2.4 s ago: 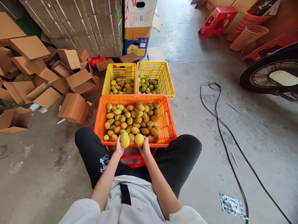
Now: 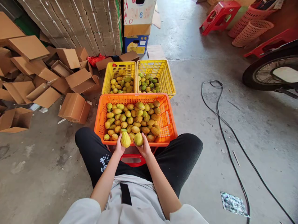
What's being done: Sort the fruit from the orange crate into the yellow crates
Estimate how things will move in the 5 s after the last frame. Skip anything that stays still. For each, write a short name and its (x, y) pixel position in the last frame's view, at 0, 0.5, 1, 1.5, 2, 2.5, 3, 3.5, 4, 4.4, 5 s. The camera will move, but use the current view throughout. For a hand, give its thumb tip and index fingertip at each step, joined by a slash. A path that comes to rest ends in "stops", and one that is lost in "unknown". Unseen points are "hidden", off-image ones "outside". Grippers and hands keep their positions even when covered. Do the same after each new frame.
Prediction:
right hand: (141, 132)/(139, 134) (144, 133)/(137, 135) (135, 135)/(138, 135) (141, 134)/(139, 135) (142, 133)/(140, 133) (140, 133)/(138, 134) (142, 133)/(138, 134) (143, 133)/(138, 135) (139, 132)/(139, 134) (136, 135)/(138, 135) (143, 133)/(137, 136)

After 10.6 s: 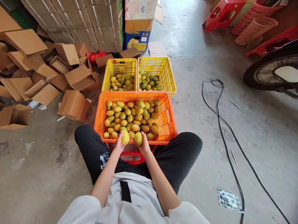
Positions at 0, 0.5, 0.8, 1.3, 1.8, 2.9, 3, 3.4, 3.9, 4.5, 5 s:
large yellow striped fruit: (125, 138) (125, 138) (125, 138) (126, 138) (126, 137) (126, 137) (126, 137) (125, 136) (125, 136) (122, 118) (123, 77)
small yellow-green fruit: (138, 139) (138, 138) (139, 137) (138, 138) (138, 139) (138, 137) (138, 137) (141, 137) (151, 73) hidden hidden
left hand: (122, 131)/(126, 132) (122, 131)/(126, 131) (121, 131)/(126, 131) (123, 130)/(126, 131) (123, 131)/(126, 131) (123, 131)/(127, 131) (123, 131)/(127, 132) (121, 131)/(126, 130) (120, 131)/(125, 130) (117, 113)/(121, 111) (124, 121)/(124, 121)
right hand: (141, 131)/(139, 133) (138, 132)/(139, 132) (143, 131)/(138, 133) (140, 131)/(139, 131) (140, 132)/(138, 133) (139, 131)/(137, 133) (140, 131)/(137, 133) (144, 132)/(140, 131) (150, 97)/(145, 98) (135, 133)/(137, 136) (136, 133)/(137, 137)

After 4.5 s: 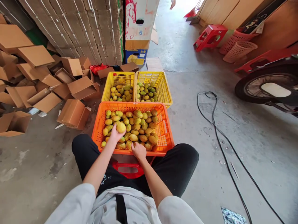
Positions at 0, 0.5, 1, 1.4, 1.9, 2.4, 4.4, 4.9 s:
large yellow striped fruit: (121, 128) (122, 89) hidden hidden hidden hidden hidden hidden
yellow fruit with green patch: (116, 118) (116, 118) (116, 118) (116, 118) (116, 119) (120, 140) (122, 142) (118, 140)
left hand: (116, 122)/(119, 120) (122, 131)/(122, 130) (115, 133)/(115, 131) (117, 122)/(117, 117) (117, 121)/(116, 117) (121, 141)/(119, 135) (124, 144)/(120, 138) (121, 140)/(116, 136)

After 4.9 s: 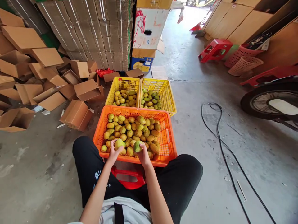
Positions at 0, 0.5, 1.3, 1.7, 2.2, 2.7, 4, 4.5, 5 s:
yellow fruit with green patch: (119, 145) (121, 150) (122, 149) (121, 150) stops
dark green fruit: (138, 146) (135, 152) (138, 154) stops
left hand: (122, 146)/(117, 141) (124, 149)/(121, 145) (119, 143)/(124, 143) (123, 146)/(121, 144) (118, 143)/(124, 145) stops
right hand: (140, 143)/(139, 143) (133, 147)/(137, 147) (141, 146)/(137, 147) (132, 148)/(135, 147) (137, 146)/(136, 150) (131, 148)/(132, 148) (134, 145)/(136, 148) stops

